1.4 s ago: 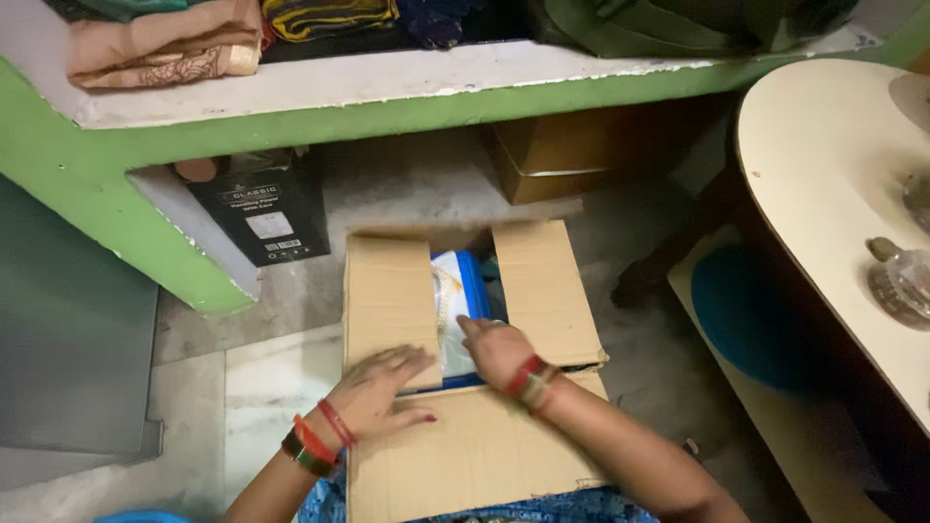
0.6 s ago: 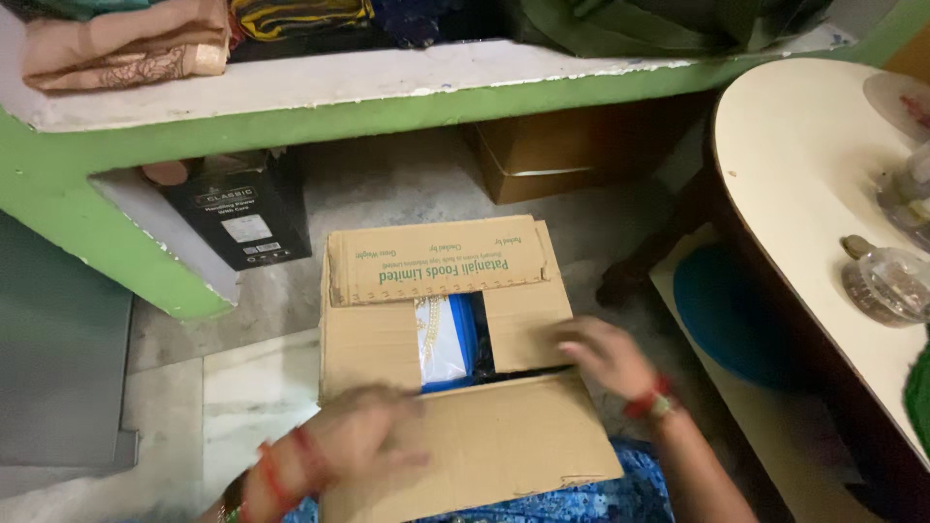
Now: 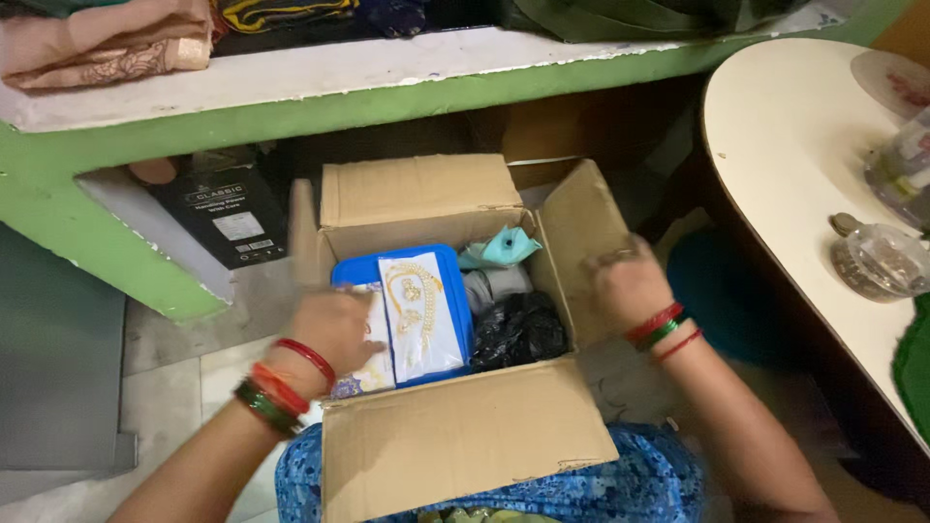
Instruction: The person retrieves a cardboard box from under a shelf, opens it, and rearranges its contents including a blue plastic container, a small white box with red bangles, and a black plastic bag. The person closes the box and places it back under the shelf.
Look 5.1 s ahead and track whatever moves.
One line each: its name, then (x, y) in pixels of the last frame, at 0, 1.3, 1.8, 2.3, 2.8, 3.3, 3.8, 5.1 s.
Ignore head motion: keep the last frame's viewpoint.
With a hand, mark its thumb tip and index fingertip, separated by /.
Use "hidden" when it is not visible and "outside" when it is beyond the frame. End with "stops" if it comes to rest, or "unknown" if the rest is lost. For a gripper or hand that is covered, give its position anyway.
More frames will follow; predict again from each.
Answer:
Patanjali cardboard box: (448, 308) (440, 301) (440, 301) (440, 301) (437, 308) (432, 288) (430, 291) (419, 249)
teal plastic packet with doll face: (498, 250) (433, 261) (420, 287) (434, 303) (434, 303) (434, 303) (434, 303) hidden
left hand: (382, 348)/(362, 316) (390, 275)/(389, 274) (433, 347)/(417, 274) (213, 343)/(110, 355) (310, 377)/(314, 343) (261, 378)/(292, 347) (308, 189)/(313, 199) (361, 346)/(345, 298)
right hand: (566, 301)/(590, 274) (455, 308)/(449, 292) (425, 400)/(435, 375) (663, 331)/(696, 317) (542, 378)/(537, 345) (586, 395)/(577, 360) (506, 381)/(515, 339) (488, 318)/(497, 274)

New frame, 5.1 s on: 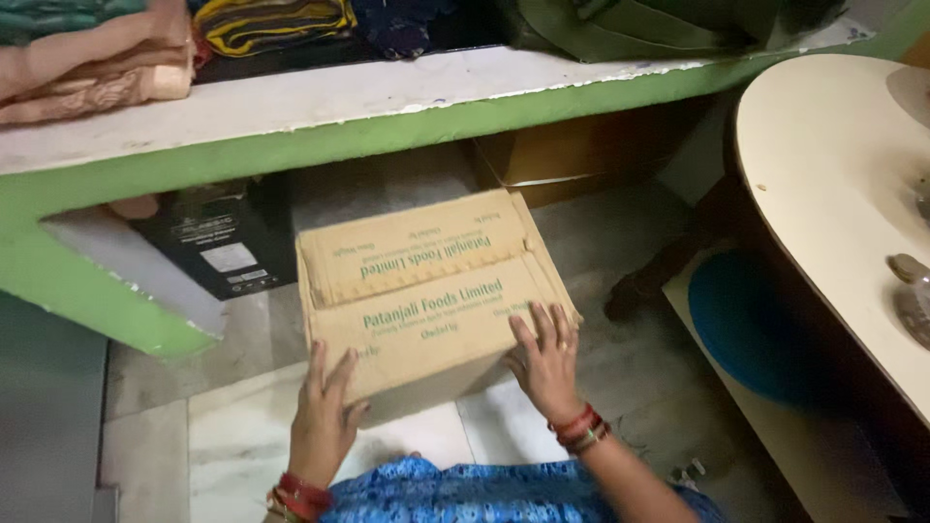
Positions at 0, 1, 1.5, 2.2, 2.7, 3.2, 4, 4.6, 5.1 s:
Patanjali cardboard box: (429, 298) (410, 217) (401, 181) stops
round blue plastic basket: outside outside outside outside (199, 430) (462, 382) (464, 383) (473, 381) (480, 395)
round blue mesh lid: (748, 328) (748, 328) (748, 328) (748, 328) (748, 328) (748, 328) (700, 295) (710, 363) (492, 392)
left hand: (366, 404)/(348, 353) (351, 207)/(336, 177) (296, 440)/(279, 402) outside outside (402, 436)/(391, 423) (410, 439)/(389, 416) (404, 402)/(401, 403) (406, 402)/(401, 392)
right hand: (503, 363)/(513, 318) (475, 193)/(484, 170) (488, 397)/(493, 362) (488, 427)/(494, 393) (493, 412)/(491, 385) (529, 420)/(534, 392) (680, 350)/(714, 339) (654, 421)/(674, 356) (483, 493)/(458, 417)

